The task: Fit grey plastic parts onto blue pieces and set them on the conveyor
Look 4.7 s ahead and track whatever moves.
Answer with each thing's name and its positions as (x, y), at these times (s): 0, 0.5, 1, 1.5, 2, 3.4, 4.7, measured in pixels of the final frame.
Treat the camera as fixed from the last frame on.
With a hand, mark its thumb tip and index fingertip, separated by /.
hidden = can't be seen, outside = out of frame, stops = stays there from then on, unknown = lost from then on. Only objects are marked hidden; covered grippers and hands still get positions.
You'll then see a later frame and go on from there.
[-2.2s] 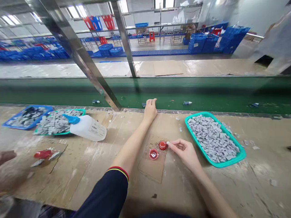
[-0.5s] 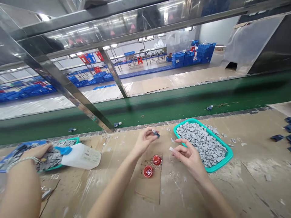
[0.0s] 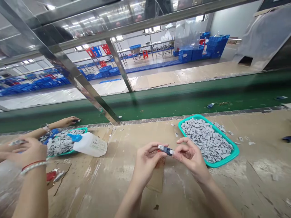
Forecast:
blue plastic piece with grey tip: (165, 150) (174, 152) (169, 152) (162, 143) (154, 140) (126, 113) (126, 113)
blue plastic piece with grey tip: (211, 105) (211, 105) (211, 105) (211, 105) (211, 105) (170, 108) (136, 153)
small grey plastic part: (172, 152) (172, 155) (169, 153) (163, 146) hidden hidden hidden
small grey plastic part: hidden hidden hidden hidden hidden (178, 141) (162, 151)
left hand: (167, 153)/(165, 147) (172, 155)/(173, 147) (169, 156)/(168, 147) (164, 148)/(160, 134) (155, 142)/(154, 136) (172, 108)/(172, 106) (143, 155)/(138, 149)
right hand: (174, 151)/(178, 144) (174, 158)/(171, 151) (171, 156)/(170, 156) (174, 150)/(167, 146) (206, 136)/(204, 132) (179, 144)/(180, 147) (163, 153)/(164, 153)

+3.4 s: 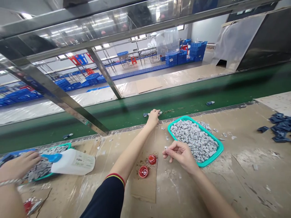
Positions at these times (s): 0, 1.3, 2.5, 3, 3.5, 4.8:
blue plastic piece with grey tip: (159, 113) (120, 168) (144, 162) (135, 140) (146, 118) (111, 132)
blue plastic piece with grey tip: (210, 103) (210, 103) (210, 103) (210, 103) (210, 103) (120, 158)
small grey plastic part: (166, 147) (153, 159) (152, 163) (135, 141) hidden hidden
left hand: (161, 113)/(161, 111) (133, 167)/(128, 160) (155, 168)/(153, 154) (137, 140)/(138, 134) (146, 120)/(147, 115) (126, 158)/(125, 151)
right hand: (167, 150)/(168, 153) (154, 161)/(155, 161) (153, 163)/(156, 167) (184, 140)/(184, 139) (179, 138)/(178, 140) (161, 153)/(164, 148)

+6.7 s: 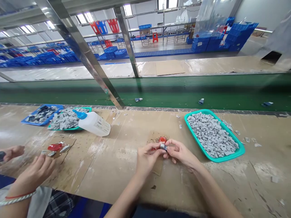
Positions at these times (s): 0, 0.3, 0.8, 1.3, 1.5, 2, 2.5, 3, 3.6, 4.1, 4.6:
blue plastic piece with grey tip: (163, 147) (167, 143) (170, 135) (165, 137) (163, 134) (150, 124) (151, 111) (133, 106) (107, 100) stops
blue plastic piece with grey tip: (201, 101) (201, 101) (201, 101) (201, 101) (201, 101) (201, 101) (201, 101) (173, 105) (149, 109) (128, 137) (153, 142)
small grey plastic part: (163, 146) (166, 143) (166, 137) (161, 140) (158, 137) hidden hidden hidden hidden hidden hidden
small grey plastic part: hidden hidden hidden hidden hidden hidden hidden (177, 134) (165, 139) (164, 140) (167, 141)
left hand: (163, 150)/(161, 147) (166, 147)/(165, 143) (168, 137)/(170, 129) (166, 139)/(167, 134) (162, 138)/(163, 130) (152, 125)/(153, 121) (153, 113)/(153, 110) (164, 99)/(163, 98) (152, 111)/(150, 110) (133, 140)/(130, 134) (158, 145)/(155, 138)
right hand: (166, 147)/(166, 147) (168, 144)/(171, 147) (177, 138)/(170, 142) (196, 129)/(195, 130) (207, 128)/(206, 129) (197, 129)/(198, 126) (199, 126)/(198, 127) (177, 134)/(177, 134) (166, 139)/(166, 140) (164, 140)/(165, 142) (168, 141)/(168, 144)

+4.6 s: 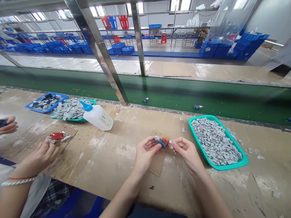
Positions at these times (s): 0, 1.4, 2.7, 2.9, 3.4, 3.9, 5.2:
blue plastic piece with grey tip: (161, 142) (162, 112) (103, 92) stops
blue plastic piece with grey tip: (198, 107) (198, 107) (169, 122) (144, 133) (145, 136) (162, 140) (165, 111)
small grey plastic part: (171, 142) (159, 114) hidden hidden hidden hidden hidden
small grey plastic part: hidden hidden (186, 135) (169, 139) (167, 141) (169, 143) (148, 114)
left hand: (162, 145)/(159, 138) (161, 115)/(162, 110) (153, 128)/(151, 121) (141, 138)/(137, 132) (147, 141)/(144, 136) (163, 146)/(158, 139) (150, 115)/(150, 110)
right hand: (172, 143)/(172, 145) (208, 139)/(202, 136) (188, 137)/(184, 135) (170, 141)/(170, 141) (167, 142)/(168, 144) (171, 145)/(171, 146) (204, 143)/(202, 144)

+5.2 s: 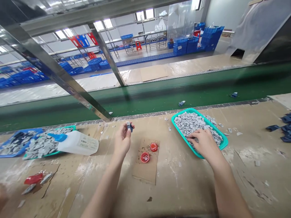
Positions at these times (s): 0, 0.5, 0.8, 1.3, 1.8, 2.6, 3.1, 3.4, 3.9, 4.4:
blue plastic piece with grey tip: (130, 127) (152, 103) (116, 114) stops
blue plastic piece with grey tip: (182, 103) (182, 103) (182, 103) (165, 107) (121, 145) (134, 164) (144, 153) (139, 143) (137, 135) (157, 105)
small grey plastic part: hidden hidden (162, 143) (156, 147) (155, 148) (153, 157) (154, 151) (138, 145) (136, 136) hidden
left hand: (131, 128)/(131, 122) (150, 107)/(150, 104) (170, 104)/(166, 104) (170, 108)/(170, 107) (131, 142)/(130, 136) (153, 160)/(149, 152) (158, 155)/(155, 142) (141, 145)/(140, 138) (139, 138)/(138, 131) (158, 107)/(158, 104)
right hand: (190, 138)/(189, 139) (185, 131)/(182, 132) (164, 144)/(165, 145) (157, 147)/(157, 149) (157, 148)/(157, 149) (154, 157)/(157, 157) (157, 151)/(158, 154) (191, 126)/(191, 124) (188, 128)/(190, 130) (186, 126)/(185, 128)

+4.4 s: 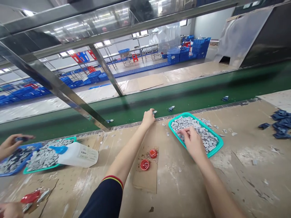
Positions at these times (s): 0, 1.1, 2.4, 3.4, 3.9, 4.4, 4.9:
blue plastic piece with grey tip: (154, 112) (126, 124) (126, 124) (126, 124) (126, 124) (126, 124) hidden
blue plastic piece with grey tip: (171, 108) (131, 145) (141, 160) (146, 114) (124, 121) stops
small grey plastic part: (178, 132) (153, 154) (153, 160) hidden hidden hidden hidden
left hand: (156, 114)/(155, 111) (143, 146)/(142, 141) (154, 165)/(153, 154) (147, 115)/(148, 112) (142, 118)/(144, 112) stops
right hand: (182, 130)/(181, 132) (154, 154)/(155, 155) (153, 162)/(157, 160) (189, 131)/(189, 133) (155, 153)/(156, 154) (152, 154)/(155, 156) (156, 152)/(157, 154)

